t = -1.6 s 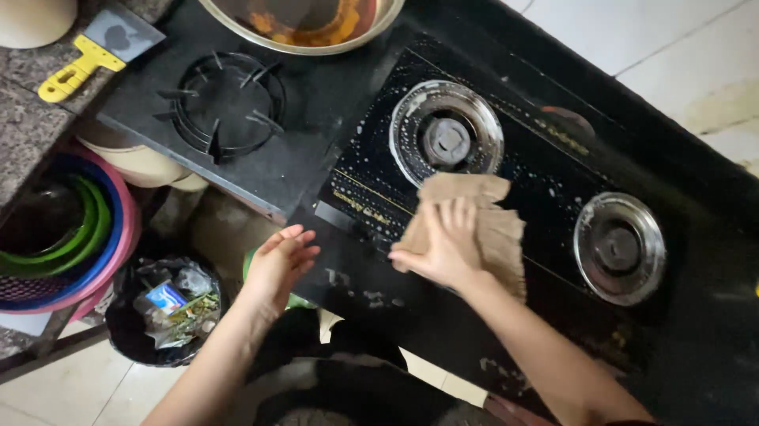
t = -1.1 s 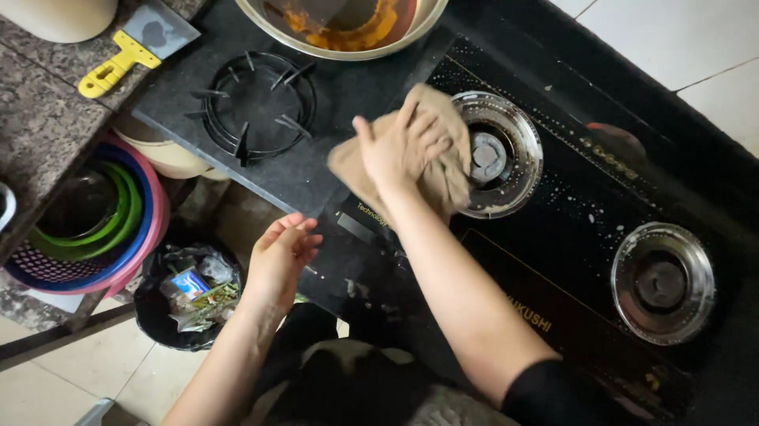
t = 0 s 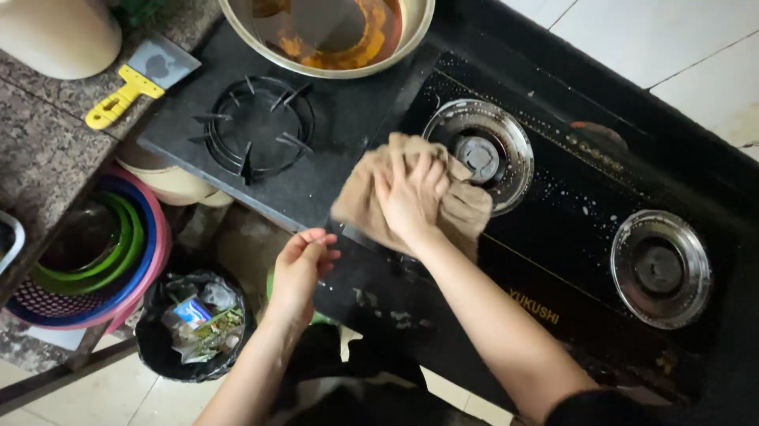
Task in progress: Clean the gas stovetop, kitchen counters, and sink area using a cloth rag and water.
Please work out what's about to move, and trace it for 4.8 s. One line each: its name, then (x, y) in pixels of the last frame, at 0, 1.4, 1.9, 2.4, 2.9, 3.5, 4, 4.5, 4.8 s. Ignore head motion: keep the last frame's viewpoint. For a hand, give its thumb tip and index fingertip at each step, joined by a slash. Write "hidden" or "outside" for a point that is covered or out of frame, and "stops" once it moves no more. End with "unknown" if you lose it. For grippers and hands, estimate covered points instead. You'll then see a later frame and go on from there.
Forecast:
beige cloth rag: (413, 199) (541, 91) (438, 87) (491, 71) (495, 84) (494, 110) (488, 117) (510, 139) (491, 133)
left hand: (321, 245)/(323, 234) (398, 175)/(397, 163) (399, 181)/(397, 172) (391, 180)/(389, 171) (397, 181)/(397, 173) stops
right hand: (375, 173)/(393, 150) (543, 94)/(536, 81) (420, 91)/(427, 70) (478, 65)/(482, 80) (475, 91)/(472, 69) (485, 125)/(459, 126) (463, 109)/(452, 107) (493, 119)/(488, 102) (462, 127)/(453, 132)

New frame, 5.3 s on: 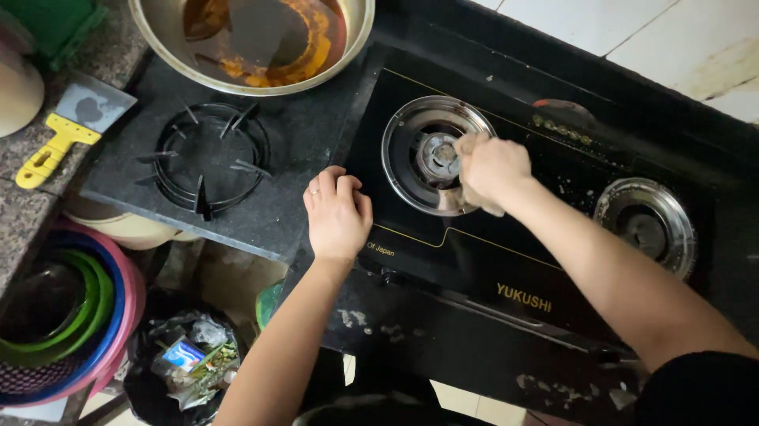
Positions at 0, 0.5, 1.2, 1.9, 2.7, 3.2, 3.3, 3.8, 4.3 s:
beige cloth rag: (477, 172) (430, 212) (499, 271) (417, 240) (491, 142) (518, 258) (524, 255) (497, 146) (564, 170)
left hand: (360, 197)/(357, 191) (360, 197)/(357, 191) (358, 197)/(357, 186) (348, 191)/(350, 179) (359, 191)/(353, 179) (360, 192)/(354, 181) (360, 193)/(356, 181) (359, 190)/(355, 176) (356, 188)/(348, 175)
right hand: (463, 157)/(484, 151) (420, 187)/(435, 196) (503, 252)/(517, 236) (406, 216)/(406, 181) (465, 98)/(462, 81) (487, 242)/(493, 217) (487, 218)/(492, 197) (486, 85)/(484, 73) (574, 138)/(594, 133)

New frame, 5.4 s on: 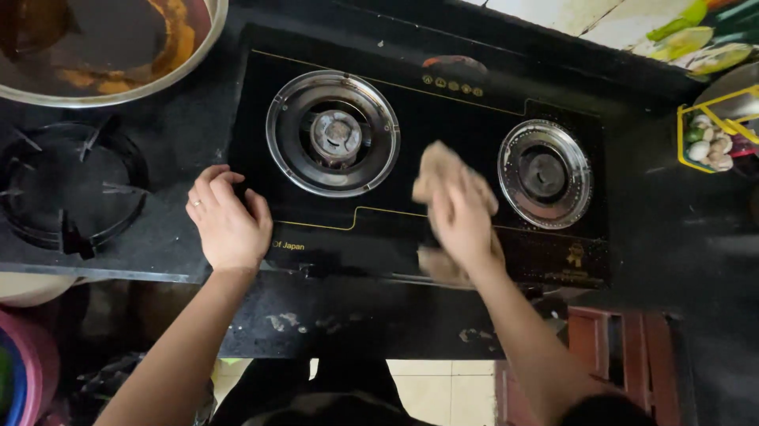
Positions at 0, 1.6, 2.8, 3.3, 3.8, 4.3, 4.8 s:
beige cloth rag: (451, 207) (477, 225) (580, 251) (529, 276) (575, 255) (581, 266) (524, 227)
left hand: (253, 193)/(239, 180) (433, 223)/(435, 210) (438, 219)/(428, 207) stops
right hand: (435, 191)/(447, 171) (473, 191)/(486, 167) (586, 214)/(595, 201) (559, 257)/(541, 243) (651, 235)/(630, 224) (601, 271)/(580, 254) (491, 208)/(498, 199)

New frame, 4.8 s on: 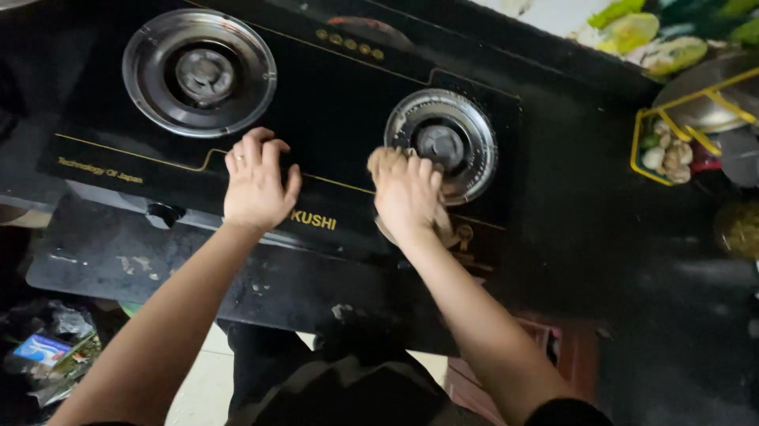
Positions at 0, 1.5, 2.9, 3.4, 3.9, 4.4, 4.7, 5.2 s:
beige cloth rag: (409, 192) (503, 175) (423, 95) (447, 95) (512, 147) (501, 235) (540, 245) (480, 183)
right hand: (373, 167)/(385, 160) (485, 161)/(490, 144) (409, 123)/(400, 109) (436, 97)/(445, 89) (484, 126)/(497, 132) (472, 208)/(481, 210) (523, 198)/(521, 180) (458, 187)/(476, 180)

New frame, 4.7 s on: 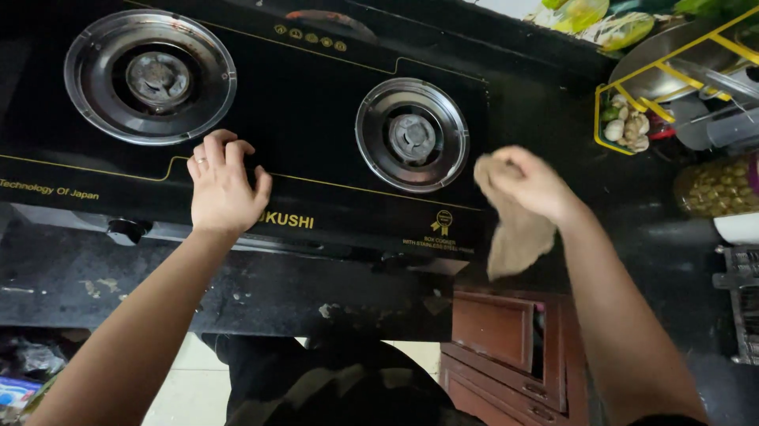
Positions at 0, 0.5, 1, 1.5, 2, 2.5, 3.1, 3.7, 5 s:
beige cloth rag: (515, 222) (452, 168) (426, 205) (415, 209) (411, 205) (309, 123) (383, 228) (392, 26) (489, 156)
left hand: (263, 172)/(247, 154) (261, 173)/(244, 155) (262, 172)/(246, 151) (261, 171)/(242, 151) (262, 171)/(243, 150) (251, 167)/(238, 146) (234, 157)/(226, 145) (243, 159)/(229, 149) (239, 151)/(224, 148)
right hand: (494, 178)/(491, 161) (430, 174)/(447, 165) (387, 144)/(389, 160) (448, 165)/(459, 168) (413, 187)/(414, 183) (320, 65)/(320, 54) (379, 233)/(371, 229) (390, 29)/(380, 5) (484, 118)/(484, 123)

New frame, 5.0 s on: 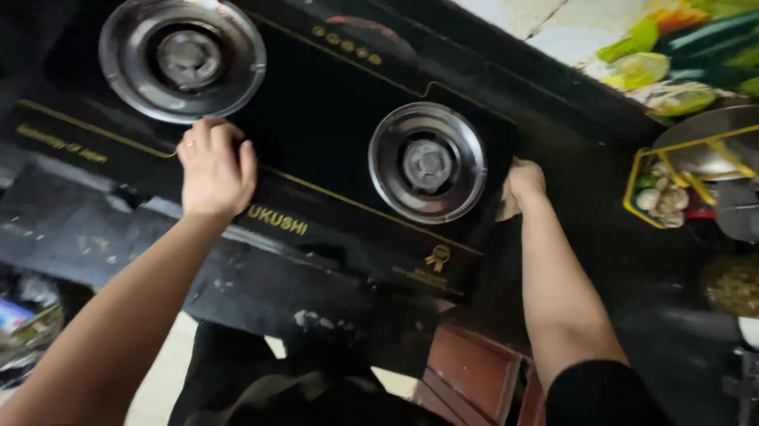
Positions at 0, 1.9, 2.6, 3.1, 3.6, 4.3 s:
beige cloth rag: (510, 195) (119, 227) (444, 365) (487, 355) (620, 361) (507, 246)
left hand: (251, 145)/(237, 139) outside (185, 329)/(183, 324) (348, 324)/(341, 306) (419, 355)/(420, 341) (390, 197)/(376, 186)
right hand: (513, 156)/(512, 161) (59, 205)/(78, 190) (467, 356)/(478, 343) (541, 348)/(538, 342) (714, 387)/(684, 355) (468, 247)/(478, 217)

